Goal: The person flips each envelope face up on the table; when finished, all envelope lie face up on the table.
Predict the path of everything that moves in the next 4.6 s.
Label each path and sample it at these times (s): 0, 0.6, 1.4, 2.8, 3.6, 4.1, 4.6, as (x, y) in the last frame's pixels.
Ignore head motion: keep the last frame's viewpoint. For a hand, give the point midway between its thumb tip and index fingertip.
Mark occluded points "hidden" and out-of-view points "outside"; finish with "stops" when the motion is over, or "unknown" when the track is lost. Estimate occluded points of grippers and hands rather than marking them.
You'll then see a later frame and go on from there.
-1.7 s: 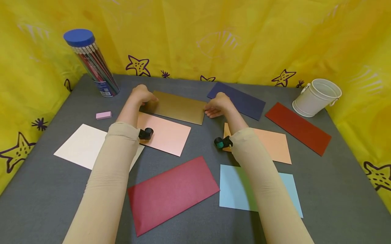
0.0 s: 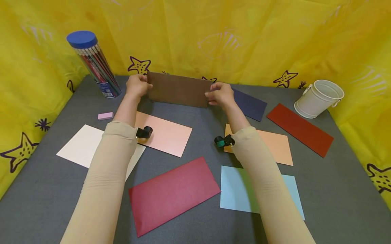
left hand: (147, 83) (148, 80) (146, 84) (148, 90) (159, 102) (160, 118) (158, 124)
right hand: (205, 92) (204, 88) (201, 90) (195, 97) (189, 107) (187, 116) (184, 128)

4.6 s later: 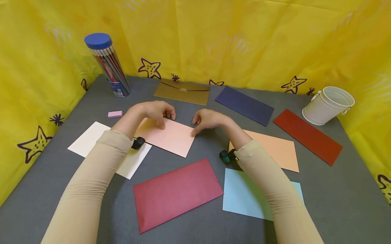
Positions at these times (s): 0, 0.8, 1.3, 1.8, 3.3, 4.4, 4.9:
light pink envelope: (166, 134) (167, 134) (173, 128) (182, 117) (188, 92) (183, 94) (182, 97)
left hand: (165, 123) (163, 122) (167, 113) (160, 100) (153, 89) (151, 86) (151, 91)
right hand: (191, 129) (192, 131) (203, 121) (214, 112) (218, 95) (213, 97) (208, 101)

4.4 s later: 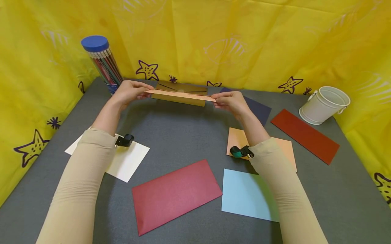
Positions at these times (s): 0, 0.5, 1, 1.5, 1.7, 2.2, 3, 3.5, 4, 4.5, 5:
light pink envelope: (181, 96) (179, 98) (176, 102) (175, 103) stops
white envelope: (118, 157) (118, 157) (118, 157) (118, 157) (118, 157) (118, 157) (118, 157) (118, 157) (112, 155) (124, 144) (143, 138)
left hand: (149, 88) (148, 93) (145, 98) (144, 101) (144, 103) (146, 102) (147, 139) (139, 148) (138, 148) (151, 139) (154, 123)
right hand: (211, 98) (206, 102) (202, 106) (199, 108) (199, 109) (199, 110) (173, 124) (162, 133) (153, 143) (155, 142) (174, 127)

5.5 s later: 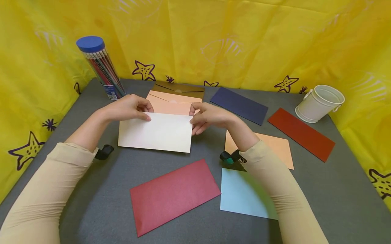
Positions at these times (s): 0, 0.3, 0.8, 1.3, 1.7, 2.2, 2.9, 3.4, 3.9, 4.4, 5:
white envelope: (156, 131) (166, 126) (174, 116) (176, 105) (176, 93) (176, 97) (177, 102) (179, 108) (177, 108) (183, 100) (184, 120)
left hand: (148, 117) (144, 111) (140, 103) (140, 98) (139, 90) (139, 93) (143, 99) (152, 115) (159, 116) (167, 108) (160, 97)
right hand: (189, 119) (199, 113) (209, 106) (209, 101) (208, 95) (206, 100) (209, 101) (208, 95) (206, 93) (191, 103) (186, 107)

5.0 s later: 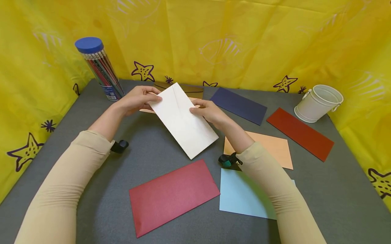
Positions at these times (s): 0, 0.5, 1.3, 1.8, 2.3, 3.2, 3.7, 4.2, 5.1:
white envelope: (183, 120) (178, 114) (168, 119) stops
left hand: (159, 98) (152, 96) (139, 113) (134, 116) (135, 115) (146, 110) (180, 140) (190, 162) (191, 164)
right hand: (185, 107) (194, 111) (199, 116) (195, 115) (195, 113) (192, 114) (195, 146) (199, 164) (200, 169)

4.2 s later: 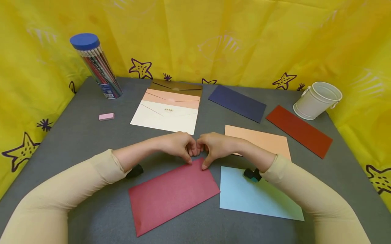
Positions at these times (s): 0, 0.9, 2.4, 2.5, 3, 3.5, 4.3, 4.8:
crimson envelope: (173, 195) (173, 195) (210, 121) (212, 119) (210, 111) (206, 102) (204, 110) (198, 115)
left hand: (190, 161) (190, 163) (174, 114) (174, 113) (173, 111) (171, 100) (167, 104) (163, 104)
right hand: (199, 162) (199, 168) (239, 111) (240, 110) (241, 104) (237, 102) (234, 107) (226, 109)

